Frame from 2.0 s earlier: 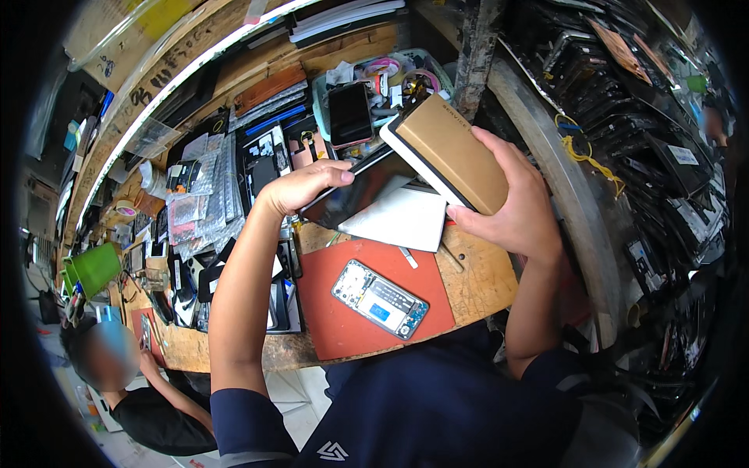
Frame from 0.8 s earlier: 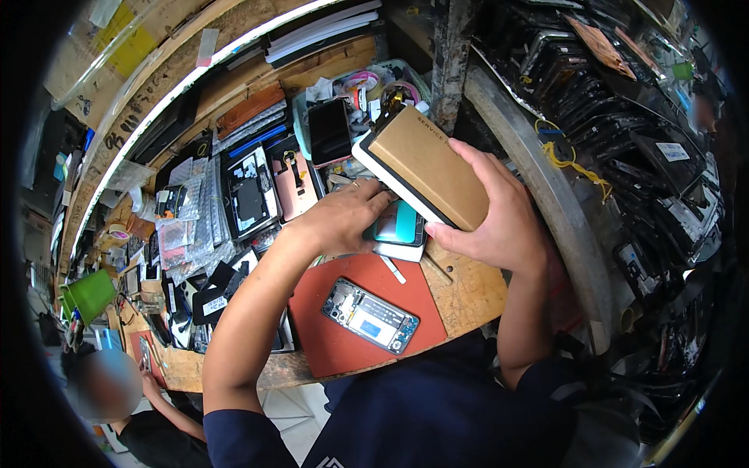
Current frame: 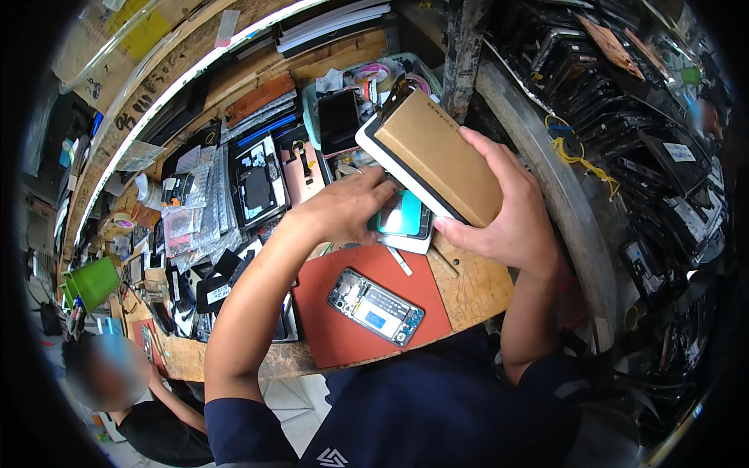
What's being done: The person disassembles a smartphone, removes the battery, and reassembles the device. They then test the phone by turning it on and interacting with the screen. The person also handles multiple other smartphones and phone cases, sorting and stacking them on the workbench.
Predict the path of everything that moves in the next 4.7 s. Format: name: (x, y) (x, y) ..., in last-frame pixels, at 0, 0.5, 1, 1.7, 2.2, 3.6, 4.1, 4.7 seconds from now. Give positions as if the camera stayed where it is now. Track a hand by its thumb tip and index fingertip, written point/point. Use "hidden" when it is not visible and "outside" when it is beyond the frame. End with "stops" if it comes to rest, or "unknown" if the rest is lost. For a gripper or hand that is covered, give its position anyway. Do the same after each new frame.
brown service pack box with white tray: (435, 158) (441, 153) (441, 159) (447, 151) (446, 154) (382, 192) (387, 202) (387, 202)
phone screen with teal film: (399, 214) (393, 199) (404, 221) (361, 157) (383, 171) hidden hidden hidden
left hand: (371, 238)/(394, 181) (362, 221)/(389, 167) (373, 237)/(396, 192) (325, 183)/(360, 121) (346, 191)/(385, 139) (337, 200)/(336, 191) (242, 142)/(243, 130) (203, 101)/(201, 82)
right hand: (445, 219)/(466, 130) (450, 223)/(471, 128) (447, 226)/(470, 131) (451, 221)/(476, 124) (453, 220)/(477, 122) (406, 238)/(409, 160) (397, 287)/(388, 256) (402, 304)/(393, 297)

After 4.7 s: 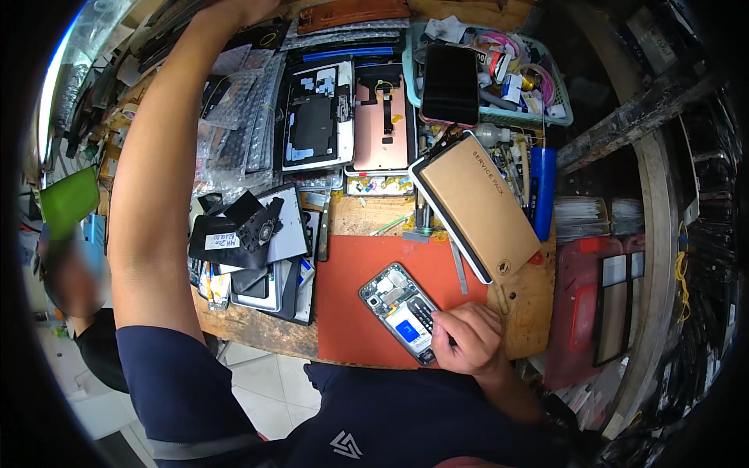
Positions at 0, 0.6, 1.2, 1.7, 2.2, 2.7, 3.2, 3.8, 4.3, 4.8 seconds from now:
white tray of phone screens: hidden hidden hidden hidden (270, 120) (427, 238) (435, 246) (436, 247) (429, 254) (455, 109)
left hand: outside outside outside outside (264, 174)/(251, 117) (386, 318)/(354, 247) (403, 329)/(365, 264) (393, 324)/(363, 270) (374, 291)/(366, 250) (376, 97)/(399, 86)
right hand: (442, 320)/(439, 312) (438, 318)/(436, 308) (436, 313)/(434, 305) (435, 313)/(433, 304) (443, 312)/(439, 306) (445, 318)/(444, 283) (443, 314)/(433, 276) (436, 315)/(431, 276) (428, 317)/(430, 279) (414, 327)/(412, 296)

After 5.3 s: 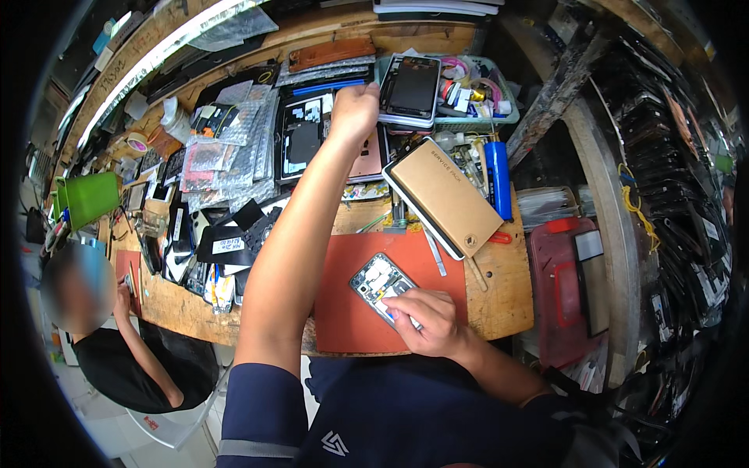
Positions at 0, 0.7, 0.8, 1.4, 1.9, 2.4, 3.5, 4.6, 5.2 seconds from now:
stack of phone frames: hidden hidden hidden hidden hidden hidden hidden (377, 234) (459, 255)
left hand: (374, 80)/(379, 92) outside outside outside outside outside outside (358, 271)/(330, 224) (218, 52)/(210, 77)
right hand: (395, 309)/(387, 300) (393, 315)/(385, 304) (391, 316)/(383, 304) (389, 316)/(383, 304) (387, 315)/(381, 300) (387, 308)/(382, 300) (390, 309)/(381, 301) (430, 276)/(424, 206) (511, 270)/(460, 227)

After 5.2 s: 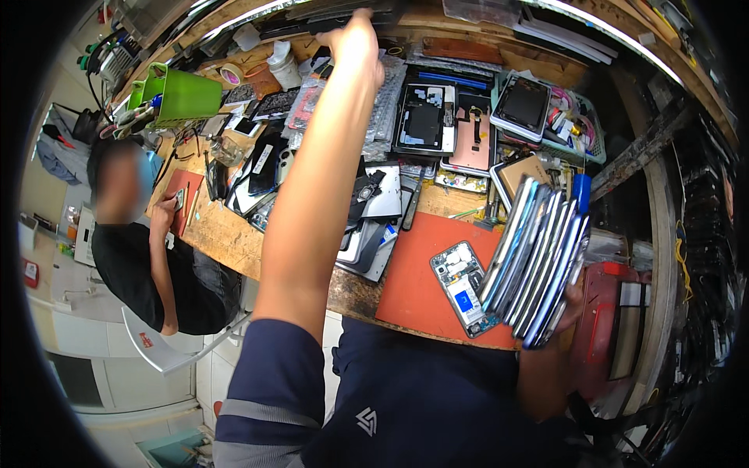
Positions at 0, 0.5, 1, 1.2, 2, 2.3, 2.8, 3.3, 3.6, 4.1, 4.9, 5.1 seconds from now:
stack of phone frames: (536, 262) (511, 294) (514, 282) (514, 290) (506, 292) (505, 302) (504, 307) (502, 312) (500, 310) (488, 272) (427, 249) (420, 243)
small white paper piece: (246, 37) (246, 37) (267, 46) (276, 50) (241, 110) (222, 77) (214, 71) hidden hidden hidden hidden hidden
left hand: (361, 13)/(340, 33) outside/(311, 21) (345, 3)/(308, 18) (286, 47)/(271, 45) (253, 107)/(238, 109) (223, 70)/(210, 82) (223, 51)/(208, 66) (239, 40)/(228, 46) (230, 53)/(219, 57) (358, 223)/(330, 169) (428, 270)/(436, 237) (435, 270)/(438, 237)
right hand: (574, 286)/(543, 238) (546, 314)/(512, 264) (542, 305)/(512, 260) (543, 309)/(512, 262) (535, 311)/(509, 272) (531, 319)/(505, 280) (532, 330)/(508, 287) (533, 329)/(508, 290) (532, 328)/(505, 293) (500, 287)/(477, 248) (465, 274)/(491, 224) (445, 309)/(488, 235)

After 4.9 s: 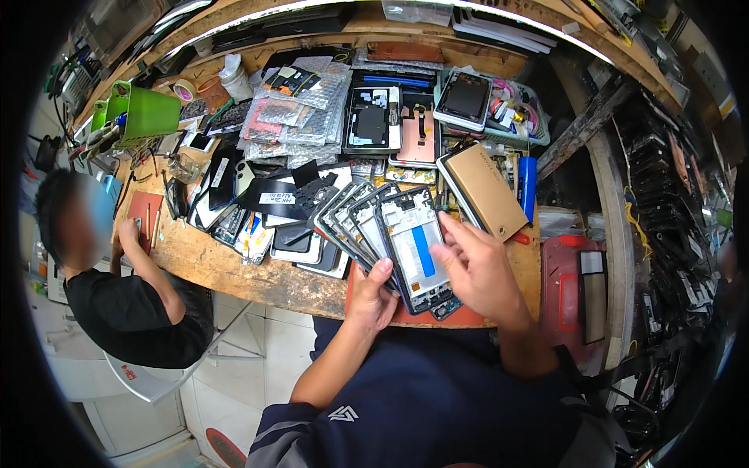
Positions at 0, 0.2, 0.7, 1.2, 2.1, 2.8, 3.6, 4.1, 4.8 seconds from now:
stack of phone frames: (386, 240) (379, 235) (368, 232) (390, 253) (390, 249) (373, 236) (375, 244) (364, 236) (379, 251)
bunch of phone frames with blue-striped top frame: (417, 248) (420, 243) (416, 250) (447, 240) (446, 244) (421, 245) (426, 242) (420, 245) (465, 227)
left hand: (390, 260)/(394, 229) (397, 259)/(396, 229) (389, 258)/(388, 233) (376, 257)/(405, 229) (374, 266)/(405, 237) (398, 279)/(412, 242) (399, 273)/(406, 239) (397, 278)/(406, 238) (379, 271)/(415, 236)
right hand: (426, 258)/(444, 210) (411, 294)/(442, 221) (413, 301)/(434, 229) (440, 293)/(445, 221) (441, 281)/(445, 221) (413, 309)/(434, 229) (428, 294)/(430, 221) (420, 303)/(430, 221) (477, 263)/(449, 207)

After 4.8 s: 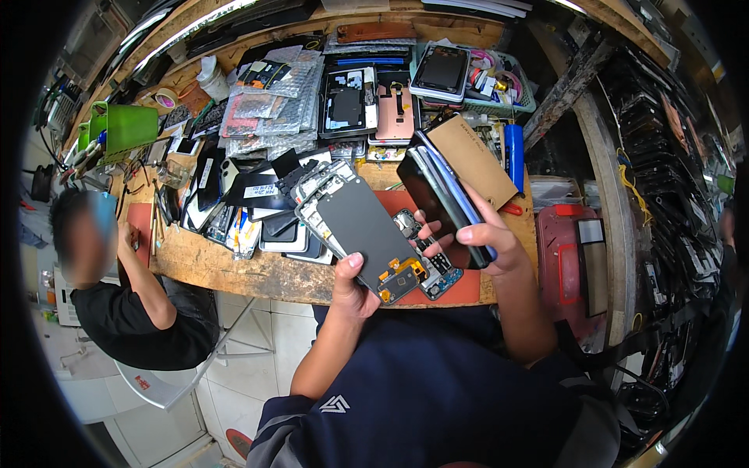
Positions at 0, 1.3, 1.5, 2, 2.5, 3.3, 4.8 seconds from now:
stack of phone frames: (360, 234) (357, 217) (356, 216) (356, 218) (360, 226) (355, 225) (361, 200)
bunch of phone frames with blue-striped top frame: (448, 201) (405, 218) (405, 218) (414, 216) (430, 227) (426, 227) (488, 200)
silver phone midframe with window: hidden hidden hidden hidden hidden (366, 225) (402, 227)
left hand: (360, 254)/(399, 215) (387, 258)/(385, 214) (394, 257)/(387, 215) (404, 257)/(386, 217) (368, 263)/(377, 221) (367, 260)/(378, 220) (390, 219)/(387, 204)
right hand: (462, 238)/(431, 183) (400, 283)/(419, 189) (398, 283)/(419, 188) (404, 279)/(424, 183) (426, 284)/(427, 186) (415, 290)/(431, 185) (467, 243)/(485, 166)

